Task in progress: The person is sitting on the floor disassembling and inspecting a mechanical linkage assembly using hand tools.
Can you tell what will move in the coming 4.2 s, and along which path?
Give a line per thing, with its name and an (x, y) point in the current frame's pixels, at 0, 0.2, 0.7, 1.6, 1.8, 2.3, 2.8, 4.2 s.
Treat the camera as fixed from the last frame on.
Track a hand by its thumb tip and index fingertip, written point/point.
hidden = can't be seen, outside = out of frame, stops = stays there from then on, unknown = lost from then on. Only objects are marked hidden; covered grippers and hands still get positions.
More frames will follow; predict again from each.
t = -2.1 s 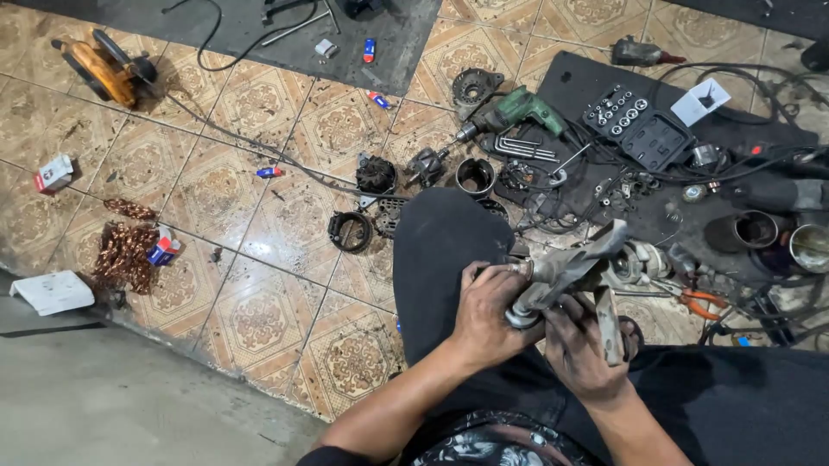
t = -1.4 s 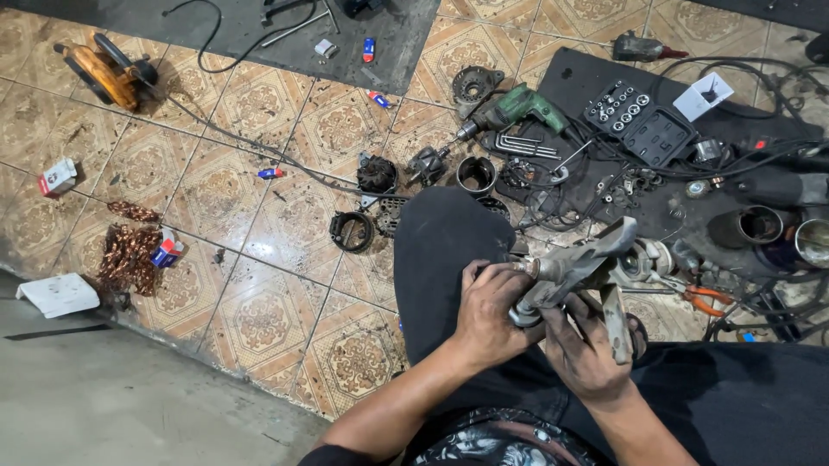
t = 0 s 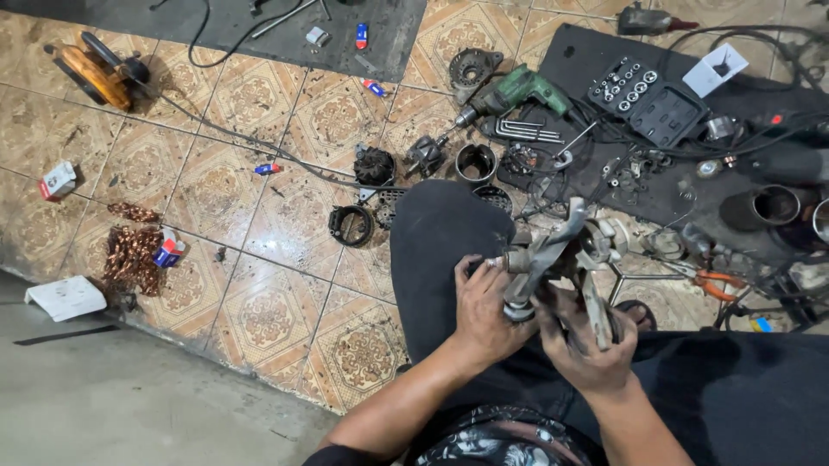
metal wiper motor and linkage assembly: (560, 263) (556, 250) (568, 251) (585, 265) (575, 265) (559, 253) (572, 258) (565, 272)
left hand: (545, 300)/(525, 279) (547, 303)/(522, 279) (548, 305)/(528, 271) (563, 302)/(538, 274) (560, 306)/(530, 279) (547, 306)/(527, 275) (556, 299)/(532, 274) (550, 305)/(543, 280)
right hand: (543, 306)/(608, 323) (559, 324)/(547, 282) (580, 314)/(559, 289) (584, 308)/(558, 300) (574, 290)/(565, 300) (572, 317)/(565, 289) (566, 306)/(615, 295) (557, 302)/(577, 309)

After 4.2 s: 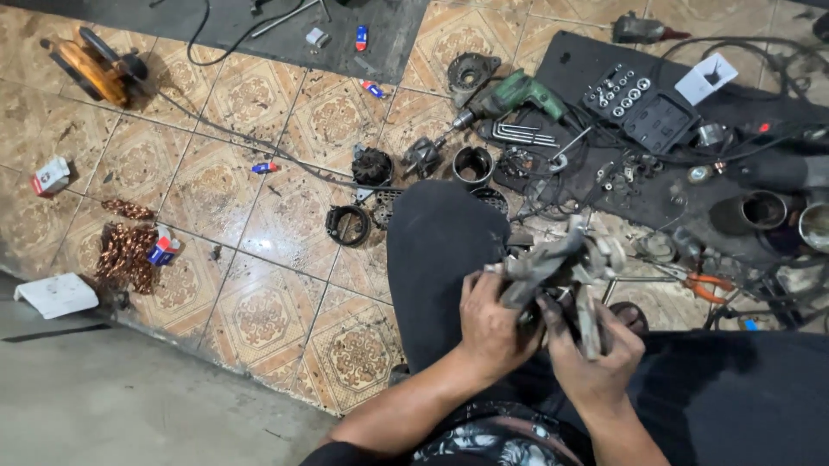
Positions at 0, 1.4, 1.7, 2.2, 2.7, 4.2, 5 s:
metal wiper motor and linkage assembly: (557, 271) (576, 269) (555, 246) (569, 235) (575, 235) (525, 251) (510, 252)
left hand: (543, 302)/(536, 278) (536, 300)/(528, 301) (534, 295)/(532, 283) (536, 290)/(531, 282) (537, 291)/(533, 282) (540, 309)/(523, 285) (512, 308)/(514, 282)
right hand: (549, 300)/(568, 307) (562, 293)/(581, 307) (556, 317)/(563, 303) (544, 302)/(548, 283) (541, 274)/(554, 278) (561, 289)/(555, 283) (534, 293)/(545, 282)

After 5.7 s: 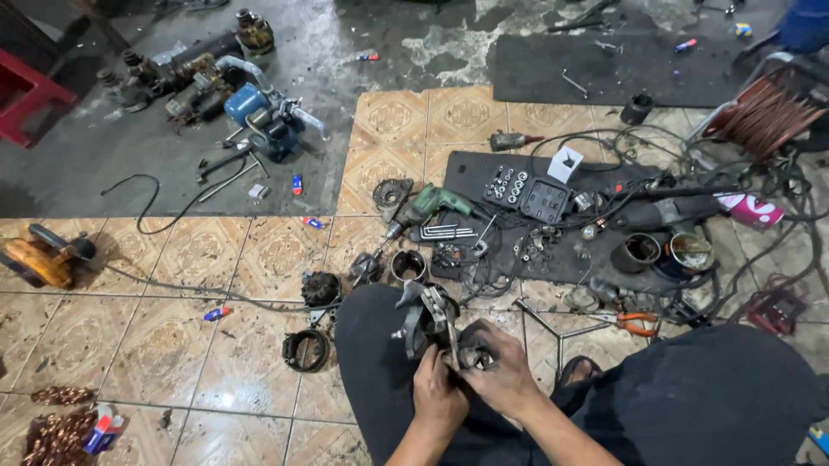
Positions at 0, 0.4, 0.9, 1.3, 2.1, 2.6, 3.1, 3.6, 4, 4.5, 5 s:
metal wiper motor and linkage assembly: (438, 330) (440, 325) (438, 317) (447, 319) (447, 313) (451, 318) (451, 320) (462, 325) (459, 322) stops
left hand: (458, 363)/(452, 355) (465, 366)/(452, 345) (464, 368)/(462, 352) (482, 365)/(471, 363) (475, 365)/(466, 353) (475, 359)/(466, 361) (471, 367)/(469, 363) (473, 359)/(473, 361) (479, 371)/(475, 365) (491, 372)/(480, 353) (473, 363)/(474, 360)
right hand: (452, 359)/(452, 348) (451, 349)/(465, 356) (450, 353)/(460, 349) (477, 364)/(472, 352) (469, 352)/(472, 347) (469, 356)/(482, 357) (472, 358)/(480, 357) (469, 354)/(486, 359) (486, 378)/(477, 353) (479, 375)/(476, 374) (461, 362)/(471, 363)

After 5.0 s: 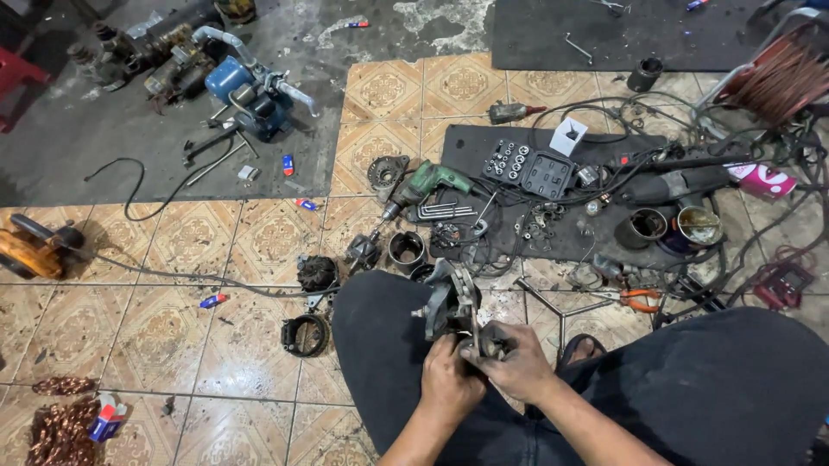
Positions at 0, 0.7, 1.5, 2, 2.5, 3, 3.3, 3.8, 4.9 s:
metal wiper motor and linkage assembly: (456, 307) (516, 260) (524, 249) (522, 239) (510, 234) (521, 229) (550, 252) stops
left hand: (474, 351)/(475, 348) (503, 332)/(496, 314) (518, 310)/(504, 320) (510, 300)/(500, 315) (510, 294)/(505, 300) (530, 276)/(537, 275) (566, 326)/(555, 269) (556, 316)/(550, 266) (552, 322)/(552, 276)
right hand: (462, 351)/(472, 353) (513, 306)/(511, 296) (513, 292)/(527, 315) (514, 276)/(531, 299) (522, 284)/(530, 280) (531, 266)/(533, 258) (593, 246)/(592, 244) (555, 282)/(546, 275) (534, 294)/(532, 285)

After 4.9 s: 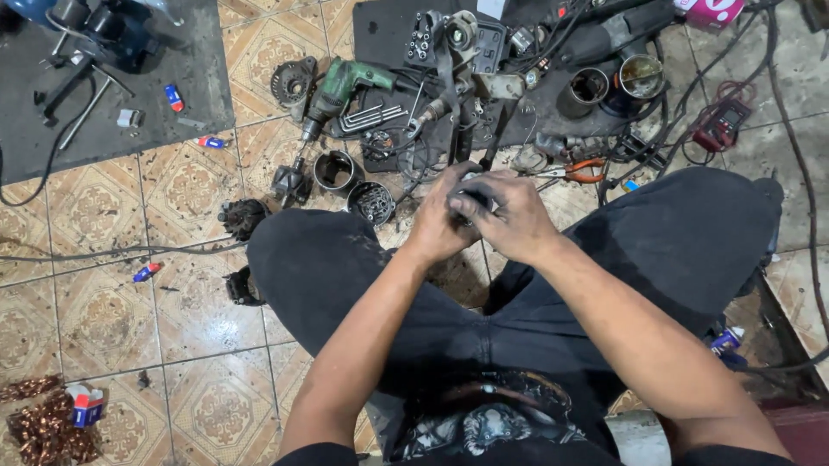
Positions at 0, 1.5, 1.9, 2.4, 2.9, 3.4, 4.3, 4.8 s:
metal wiper motor and linkage assembly: (471, 149) outside hidden hidden hidden hidden outside outside
left hand: (486, 222)/(478, 174) outside unknown
right hand: (450, 204)/(448, 193) (611, 106)/(604, 101) outside unknown

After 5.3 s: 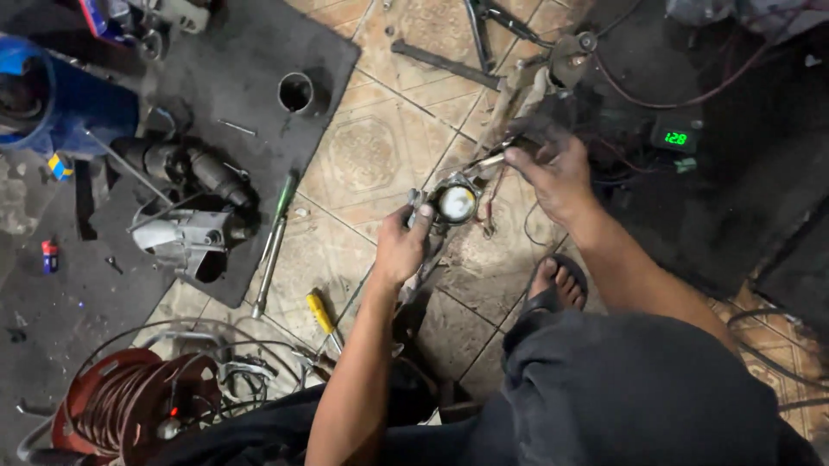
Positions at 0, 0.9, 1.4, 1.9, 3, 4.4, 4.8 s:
metal wiper motor and linkage assembly: (451, 207) (417, 191) (425, 192) (424, 198) (423, 210) (421, 201) (416, 199)
alligator clip with black lead: (497, 157) (456, 157) (454, 172) (455, 186) (459, 196) (470, 188) (472, 182)
red alligator clip with lead: (486, 215) (486, 215) (504, 221) (506, 187) (480, 199) (487, 194) (486, 189)
left hand: (428, 206)/(425, 221) (431, 225)/(414, 206) (438, 228)/(416, 208) (430, 236)/(399, 218) (431, 250)/(398, 229) (432, 236)/(399, 211) (426, 237)/(388, 211)
right hand: (500, 147)/(516, 127) (499, 233)/(481, 214) (501, 252)/(505, 234) (475, 231)/(486, 202) (460, 238)/(454, 222) (463, 231)/(460, 219) (461, 229)/(460, 218)

